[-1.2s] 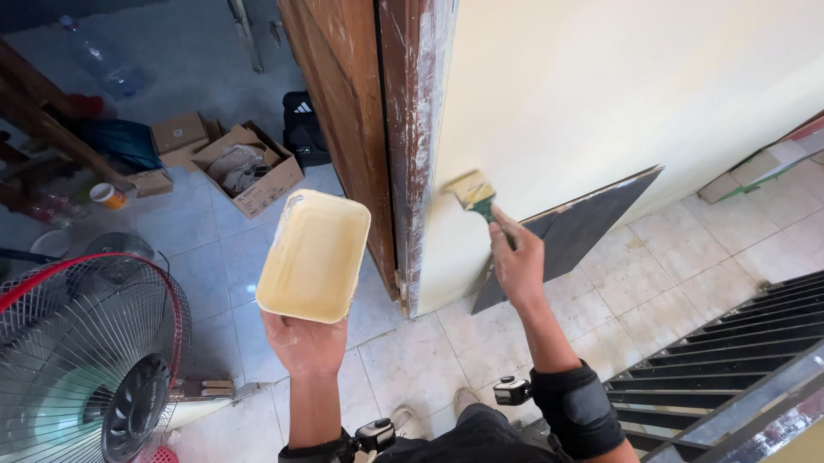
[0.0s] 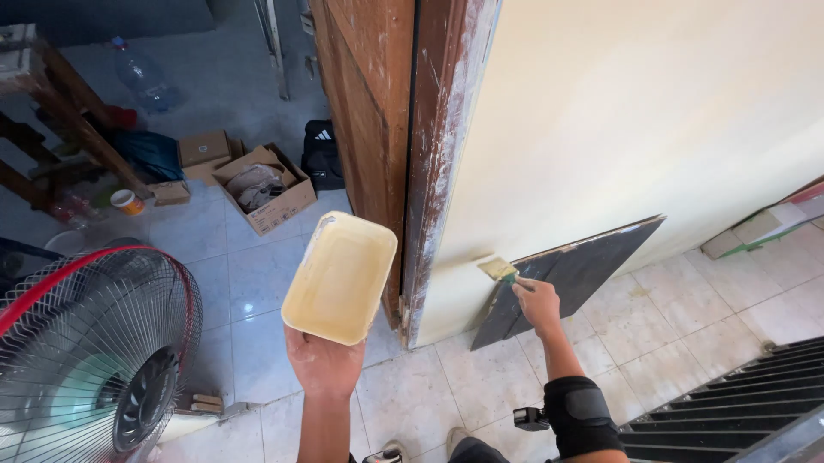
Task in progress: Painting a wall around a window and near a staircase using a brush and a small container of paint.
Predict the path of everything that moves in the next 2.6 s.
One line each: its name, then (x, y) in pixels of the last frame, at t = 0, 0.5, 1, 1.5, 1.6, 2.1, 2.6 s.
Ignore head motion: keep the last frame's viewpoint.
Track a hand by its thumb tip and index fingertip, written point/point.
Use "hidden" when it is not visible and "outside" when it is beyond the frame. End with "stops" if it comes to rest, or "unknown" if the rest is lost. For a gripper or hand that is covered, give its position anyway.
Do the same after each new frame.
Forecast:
cream rectangular paint tray: (340, 278) (360, 275) (373, 276) (360, 264) (361, 262) (402, 266) (407, 266)
green-handled paintbrush: (507, 277) (518, 171) (526, 182) (532, 206) (519, 254) (601, 49) (538, 193)
left hand: (292, 309)/(317, 281) (313, 303)/(339, 275) (329, 301)/(352, 278) (319, 291)/(343, 265) (319, 290)/(342, 265) (355, 287)/(380, 265) (360, 287)/(386, 267)
right hand: (516, 282)/(519, 274) (537, 201)/(539, 177) (540, 204)/(538, 188) (548, 222)/(548, 209) (536, 254)/(535, 242) (611, 104)/(615, 76) (556, 209)/(552, 204)

